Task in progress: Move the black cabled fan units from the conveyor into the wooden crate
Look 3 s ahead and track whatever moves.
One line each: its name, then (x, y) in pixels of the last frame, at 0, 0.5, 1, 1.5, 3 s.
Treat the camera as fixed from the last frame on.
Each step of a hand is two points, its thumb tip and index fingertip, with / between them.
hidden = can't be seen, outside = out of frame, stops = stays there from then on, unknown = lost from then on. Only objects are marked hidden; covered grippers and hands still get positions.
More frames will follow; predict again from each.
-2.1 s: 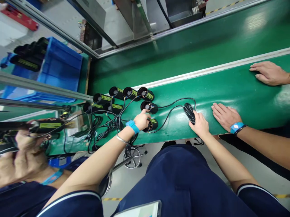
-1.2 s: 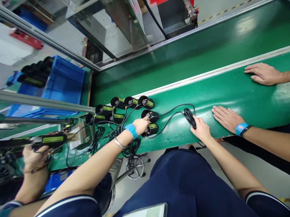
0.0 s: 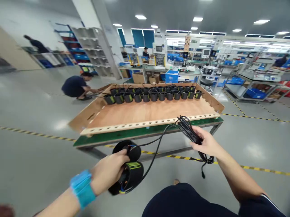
pair of black cabled fan units: (128, 165) (188, 105) (199, 101) (198, 101) hidden
left hand: (120, 166)/(129, 164) (187, 107)/(186, 109) (196, 104)/(196, 106) (194, 104)/(194, 106) (212, 98)/(206, 84)
right hand: (191, 142)/(188, 127) (235, 123)/(241, 117) (227, 121)/(234, 119) (225, 119)/(231, 117) unknown

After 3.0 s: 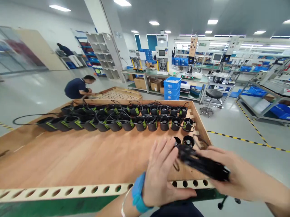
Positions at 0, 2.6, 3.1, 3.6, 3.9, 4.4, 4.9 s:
left hand: (191, 184)/(177, 146) (149, 165)/(146, 162) (143, 145)/(145, 145) (143, 141)/(146, 139) (146, 137)/(147, 136) (151, 145)/(153, 143) (178, 154)/(179, 138)

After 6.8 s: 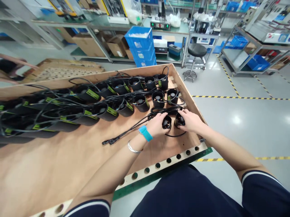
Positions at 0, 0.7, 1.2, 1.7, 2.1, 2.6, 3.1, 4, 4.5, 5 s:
left hand: (168, 129)/(168, 114) (154, 189)/(151, 185) outside unknown
right hand: (179, 127)/(178, 111) (174, 151)/(170, 142) unknown

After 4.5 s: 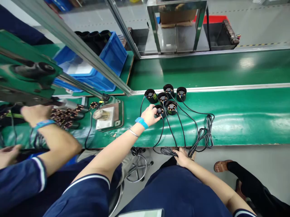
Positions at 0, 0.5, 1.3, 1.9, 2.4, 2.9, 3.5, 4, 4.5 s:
pair of black cabled fan units: (161, 105) (159, 105) (157, 110) (156, 112) (157, 113) (156, 112) (147, 116) (150, 129) outside
left hand: (160, 117)/(156, 115) (156, 107)/(160, 101) (154, 124)/(157, 112) (157, 122)/(156, 115) (158, 123)/(157, 116) (158, 124)/(158, 115) (153, 128)/(150, 118) (161, 153)/(154, 136) unknown
right hand: (176, 157)/(173, 151) (176, 160)/(173, 152) (179, 164)/(175, 156) (180, 163)/(175, 156) (180, 162)/(176, 155) (182, 161)/(176, 155) (180, 168)/(177, 167) (210, 197)/(200, 191) unknown

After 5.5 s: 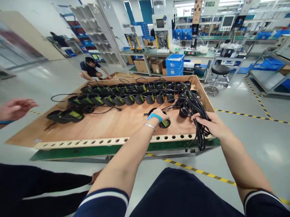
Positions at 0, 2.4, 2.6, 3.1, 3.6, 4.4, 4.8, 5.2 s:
pair of black cabled fan units: (159, 118) (164, 103) (165, 109) (164, 109) (162, 106) (163, 109) (163, 111) (166, 108)
right hand: (196, 119)/(193, 120) (187, 118)/(182, 115) (185, 118)/(180, 115) (182, 116)/(179, 117) (180, 115)/(177, 116) (173, 117)/(171, 119) (165, 126)/(161, 123) (167, 121)/(158, 113)

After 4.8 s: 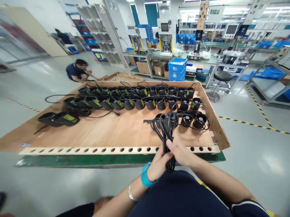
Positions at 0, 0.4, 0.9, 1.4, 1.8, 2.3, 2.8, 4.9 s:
left hand: (171, 150)/(172, 144) (160, 159)/(166, 152) (134, 106)/(134, 105) (147, 116)/(147, 117) (147, 115)/(147, 117) (167, 111)/(166, 109) (178, 115)/(183, 113) (143, 157)/(143, 158)
right hand: (168, 141)/(163, 135) (170, 136)/(161, 127) (177, 96)/(178, 90) (177, 115)/(180, 110) (183, 112)/(184, 111) (192, 108)/(195, 110) (190, 106)/(189, 111) unknown

